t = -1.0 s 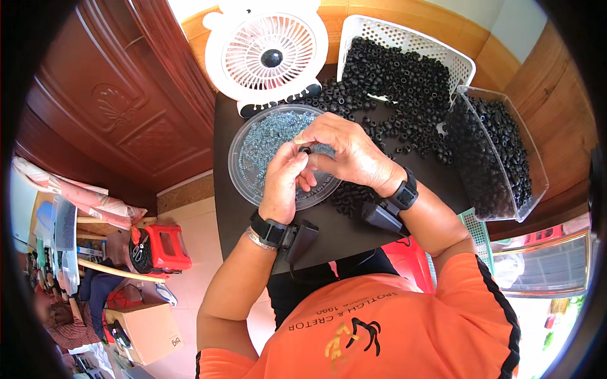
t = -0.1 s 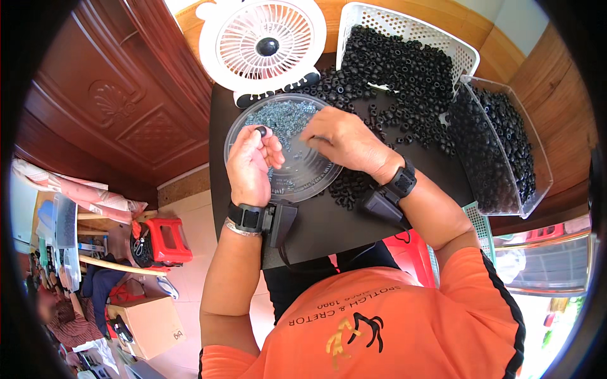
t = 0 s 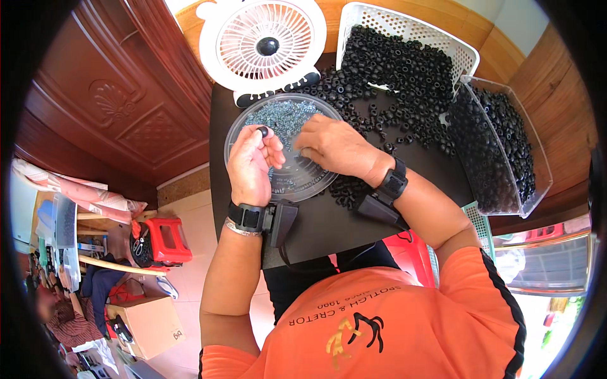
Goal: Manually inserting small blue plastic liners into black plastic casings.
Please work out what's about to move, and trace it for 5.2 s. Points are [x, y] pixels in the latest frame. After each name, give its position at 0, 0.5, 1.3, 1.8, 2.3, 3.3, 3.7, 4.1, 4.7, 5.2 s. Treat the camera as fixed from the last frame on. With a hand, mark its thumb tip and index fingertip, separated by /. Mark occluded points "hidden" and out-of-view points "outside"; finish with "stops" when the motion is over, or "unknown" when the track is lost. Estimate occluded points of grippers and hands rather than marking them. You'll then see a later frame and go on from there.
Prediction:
black plastic casing: [263, 131] [283, 138] [295, 143] [302, 146] [306, 148] [286, 141] [294, 144] [311, 148] stops
small black plastic ring cap: hidden hidden hidden hidden hidden hidden hidden [322, 118] [305, 132] [318, 131]
left hand: [255, 131]/[268, 133] [275, 135]/[285, 139] [290, 141]/[298, 145] [300, 144]/[307, 148] [304, 146]/[309, 152] [281, 138]/[290, 144] [289, 140]/[297, 147] [306, 145]/[313, 150] stops
right hand: [308, 150]/[304, 147] [307, 140]/[307, 138] [310, 135]/[306, 133] [312, 135]/[309, 132] [311, 139]/[308, 138] [370, 103]/[370, 100] [357, 115]/[359, 113] [327, 117]/[322, 113] [311, 135]/[302, 129] [323, 126]/[318, 126]

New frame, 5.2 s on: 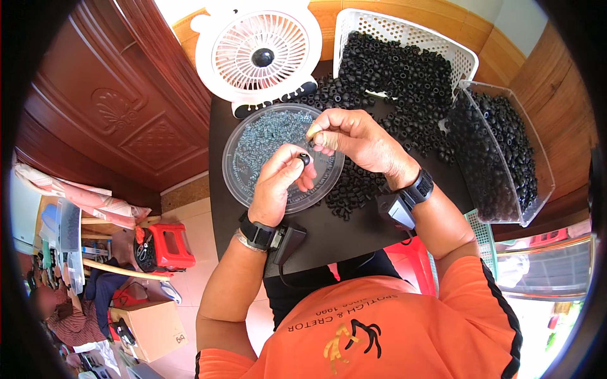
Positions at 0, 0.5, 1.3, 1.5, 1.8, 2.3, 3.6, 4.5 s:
small black plastic ring cap: [312, 144] [311, 158] [307, 157] [299, 151] [297, 149] [297, 150] [295, 151] hidden
left hand: [300, 157]/[307, 161] [305, 161]/[312, 167] [301, 159]/[309, 166] [293, 157]/[304, 157] [290, 154]/[304, 154] [288, 153]/[304, 154] [284, 154]/[305, 158] [282, 153]/[299, 159]
right hand: [317, 139]/[312, 139] [313, 151]/[313, 152] [309, 154]/[307, 152] [305, 160]/[299, 147] [298, 169]/[297, 143] [300, 166]/[299, 143] [300, 165]/[297, 143] [431, 63]/[447, 55]

